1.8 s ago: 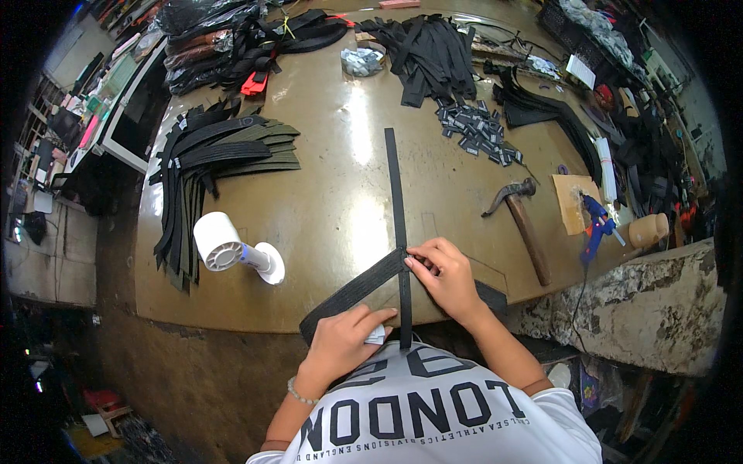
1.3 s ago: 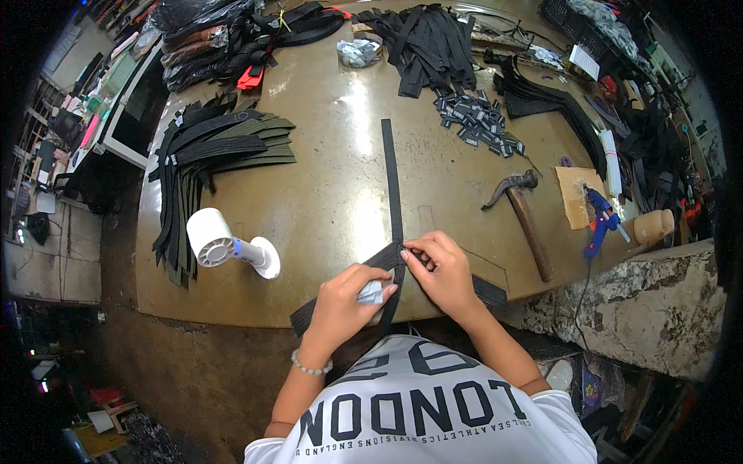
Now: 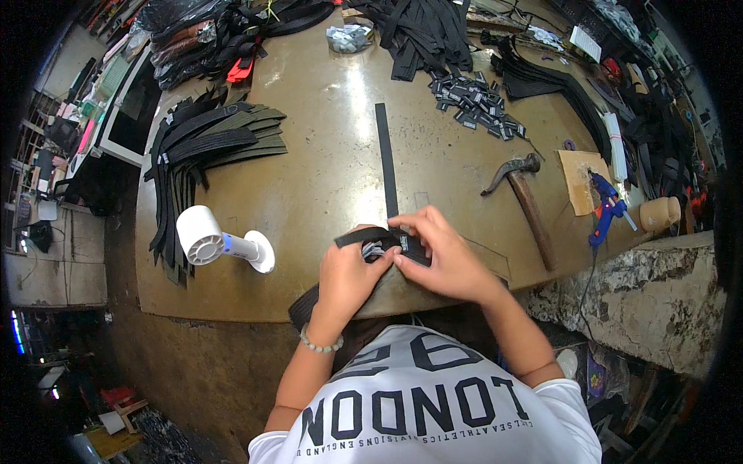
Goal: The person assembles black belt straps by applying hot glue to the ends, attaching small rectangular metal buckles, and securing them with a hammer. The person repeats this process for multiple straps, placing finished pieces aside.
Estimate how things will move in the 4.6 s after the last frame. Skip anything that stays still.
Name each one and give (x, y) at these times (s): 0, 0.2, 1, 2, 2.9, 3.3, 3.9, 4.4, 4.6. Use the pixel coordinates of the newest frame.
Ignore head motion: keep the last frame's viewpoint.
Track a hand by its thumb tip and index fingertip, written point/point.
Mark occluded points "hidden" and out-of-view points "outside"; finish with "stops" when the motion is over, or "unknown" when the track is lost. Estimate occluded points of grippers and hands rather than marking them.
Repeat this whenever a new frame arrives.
claw hammer with wooden handle: (526, 202) (526, 202) (526, 202) (526, 202) (439, 260) (536, 196) stops
black Y-shaped strap assembly: (395, 241) (395, 238) (395, 238) (396, 238) (396, 241) (400, 244) (411, 260) (383, 238) (380, 233)
bunch of white fabric labels: (373, 251) (374, 248) (384, 259) (386, 256) (362, 254) (387, 266) (374, 249) (368, 248) (367, 246)
left hand: (394, 252)/(379, 242) (396, 248)/(380, 235) (400, 254)/(398, 227) (397, 253)/(394, 228) (379, 245)/(369, 236) (386, 269)/(387, 249) (388, 251)/(382, 231) (370, 248)/(367, 231) (372, 246)/(367, 228)
right hand: (403, 253)/(398, 229) (395, 227)/(397, 219) (431, 263)/(410, 246) (439, 260)/(421, 240) (446, 280)/(458, 270) (533, 205)/(541, 196) (399, 236)/(402, 252) (398, 247)/(378, 222) (392, 236)/(377, 216)

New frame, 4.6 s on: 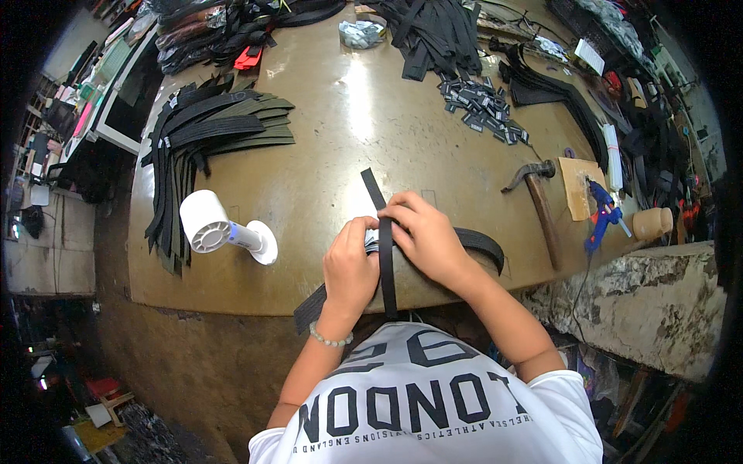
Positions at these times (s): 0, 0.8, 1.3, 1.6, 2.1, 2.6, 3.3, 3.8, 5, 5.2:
blue hot glue gun: (604, 210) (604, 210) (604, 210) (586, 171) (446, 194) (453, 239) (602, 215) stops
bunch of white fabric labels: (371, 241) (364, 252) (359, 260) (376, 250) (379, 254) (377, 250) (360, 264) (377, 267) (361, 292) (368, 308)
single white printed label: hidden hidden hidden hidden hidden hidden hidden hidden (397, 288) (410, 304)
left hand: (375, 241)/(373, 222) (379, 243)/(386, 218) (372, 241)/(372, 225) (381, 248)/(380, 230) (386, 251)/(383, 229) (380, 249)/(381, 228) (347, 227)/(359, 200) (369, 237)/(374, 208) (326, 241)/(343, 226) (331, 249)/(351, 231)
right hand: (396, 232)/(384, 211) (455, 271)/(440, 247) (608, 237)/(613, 239) (577, 187)/(586, 176) (443, 210)/(456, 177) (447, 254)/(459, 219) (582, 230)/(579, 238) (392, 254)/(386, 249) (420, 300)/(417, 290) (438, 309)/(437, 303)

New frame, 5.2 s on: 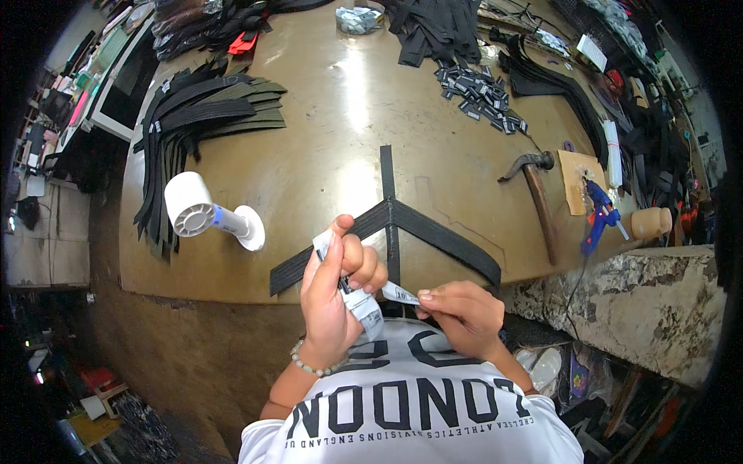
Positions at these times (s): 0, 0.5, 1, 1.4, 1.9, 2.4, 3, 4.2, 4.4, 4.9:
claw hammer with wooden handle: (537, 197) (537, 197) (537, 197) (537, 197) (537, 197) (537, 197) (537, 197) (430, 206) (422, 235) (534, 199)
black Y-shaped strap assembly: (390, 212) (390, 212) (390, 212) (390, 212) (390, 212) (390, 211) (395, 212) (390, 212) (390, 214) (466, 214)
bunch of white fabric labels: (355, 297) (381, 262) (367, 264) (362, 261) (361, 225) (363, 223) (367, 227) (345, 217) (347, 222) (204, 158)
single white printed label: (401, 295) (426, 274) (406, 257) (403, 254) (384, 213) (386, 211) (381, 212) (377, 216) (377, 216) (454, 213)
left hand: (318, 234)/(339, 216) (416, 266)/(410, 255) (398, 257)/(393, 256) (393, 253)/(390, 248) (380, 218)/(365, 218) (377, 217)/(370, 214) (380, 220)/(374, 212) (347, 210)/(352, 195) (356, 213)/(355, 191) (414, 211)/(428, 193)
right hand: (429, 300)/(428, 294) (422, 262)/(417, 250) (415, 261)/(405, 252) (412, 255)/(403, 250) (390, 212)/(403, 215) (416, 242)/(443, 237) (398, 194)/(392, 187) (429, 227)/(435, 225) (429, 236)/(439, 239) (536, 203)/(547, 206)

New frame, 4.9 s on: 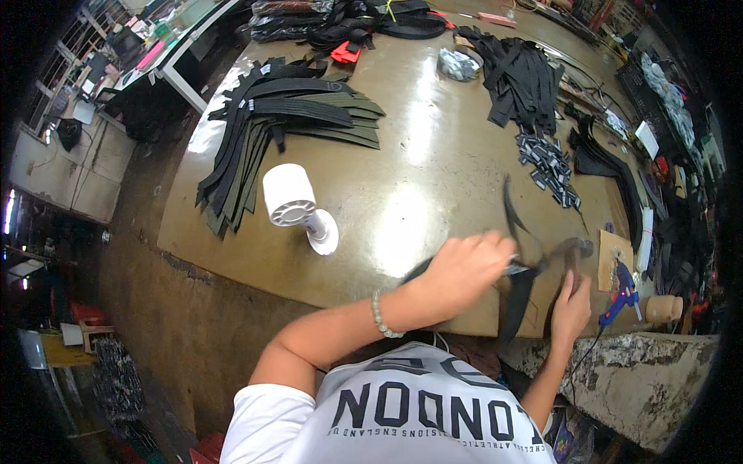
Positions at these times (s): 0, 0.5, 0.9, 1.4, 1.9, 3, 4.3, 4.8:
blue hot glue gun: (623, 292) (623, 292) (623, 292) (623, 292) (623, 292) (623, 292) (497, 226) (589, 277)
black Y-shaped strap assembly: (519, 270) (243, 78) (240, 106) (256, 99) stops
narrow black webbing strip: hidden hidden hidden hidden (468, 191) (450, 217) (450, 221) (442, 215)
bunch of white fabric labels: (296, 152) (212, 87) (213, 107) (152, 181) (416, 257) (414, 331) (414, 334) (403, 333)
single white printed label: (513, 268) (317, 136) (236, 95) (249, 106) stops
left hand: (481, 259)/(497, 246) (230, 78)/(227, 79) (223, 105)/(217, 109) (171, 150)/(179, 147) (442, 258)/(439, 262) (428, 335)/(432, 316) (425, 334)/(432, 319) (417, 334)/(423, 319)
right hand: (572, 273)/(580, 277) (567, 272)/(575, 277) (559, 261)/(575, 251) (513, 121)/(522, 124) (452, 259)/(445, 275) (617, 302)/(621, 307) (488, 243)/(500, 217) (640, 291)/(637, 288)

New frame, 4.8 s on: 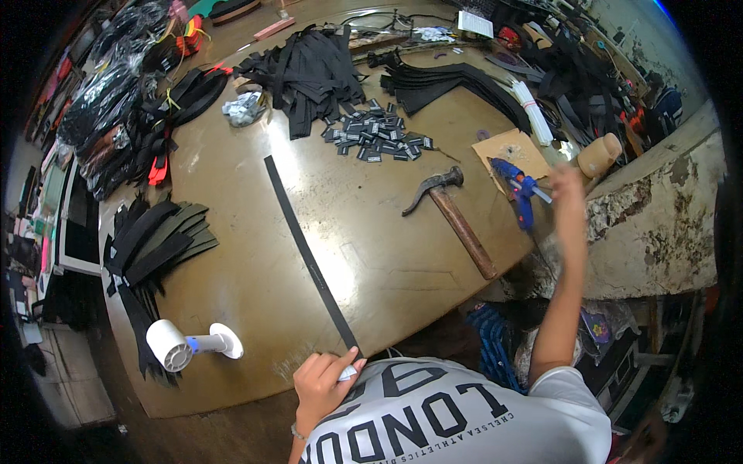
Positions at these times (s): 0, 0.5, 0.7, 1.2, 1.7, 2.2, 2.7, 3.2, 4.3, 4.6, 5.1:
blue hot glue gun: (519, 188) (519, 188) (519, 188) (519, 188) (519, 188) (519, 188) (485, 191) (386, 235) (507, 149) (534, 169) (534, 169)
wide black V-shaped strap: hidden (474, 72) (467, 61) (312, 272) (321, 274) stops
bunch of white fabric labels: (347, 372) (347, 372) (350, 371) (355, 368) (355, 368) (314, 304) (314, 306) (316, 303) (314, 304) (312, 305) (308, 307)
left hand: (361, 364)/(354, 351) (362, 363)/(354, 351) (364, 362)/(357, 350) (368, 361)/(360, 347) (367, 360)/(359, 348) (324, 306)/(320, 286) (319, 299)/(318, 277) (323, 294)/(312, 281) (323, 293)/(312, 280) (320, 295)/(310, 281) (318, 296)/(310, 286)
right hand: (556, 169)/(553, 165) (468, 72)/(480, 71) (463, 62)/(470, 57) (323, 267)/(313, 251) (333, 273)/(328, 260) (331, 275)/(325, 266) (499, 208)/(501, 181) (393, 246)/(400, 208) (496, 167)/(504, 162) (525, 200)/(539, 211) (451, 309)/(430, 283)

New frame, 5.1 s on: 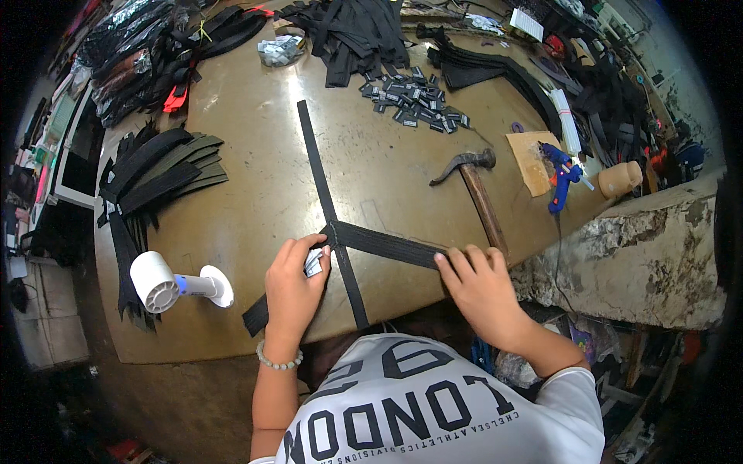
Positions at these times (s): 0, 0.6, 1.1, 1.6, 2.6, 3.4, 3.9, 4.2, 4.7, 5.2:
claw hammer with wooden handle: (478, 197) (478, 197) (478, 197) (478, 197) (478, 197) (478, 195) (392, 245) (426, 236) (487, 200) (487, 200)
narrow black webbing strip: (330, 213) (332, 221) (334, 228) (334, 228) (332, 213) (324, 203) (326, 199) (329, 200) (379, 186) (378, 198)
wide black V-shaped strap: (336, 233) (338, 240) (340, 249) (343, 250) (349, 248) (342, 251) (346, 248) (349, 251) (360, 228) (377, 253)
bunch of white fabric labels: (313, 262) (320, 270) (311, 289) (310, 265) (329, 267) (310, 286) (321, 282) (326, 284) (361, 280) (351, 274)
small black logo tag: hidden (415, 128) (345, 271) (337, 254) hidden (335, 254) (335, 254) (339, 256) hidden hidden
left hand: (326, 252)/(320, 241) (330, 260)/(323, 248) (336, 275)/(331, 275) (334, 259)/(318, 256) (344, 258)/(335, 250) (320, 271)/(316, 257) (327, 278)/(319, 261) (339, 280)/(325, 266) (378, 272)/(369, 264) (369, 268)/(358, 261)
right hand: (459, 292)/(443, 260) (412, 135)/(419, 131) (359, 273)/(355, 260) (382, 312)/(371, 302) (346, 237)/(346, 232) (476, 194)/(493, 174) (398, 273)/(401, 265) (439, 242)/(444, 235) (399, 264)/(383, 233) (378, 266)/(386, 264)

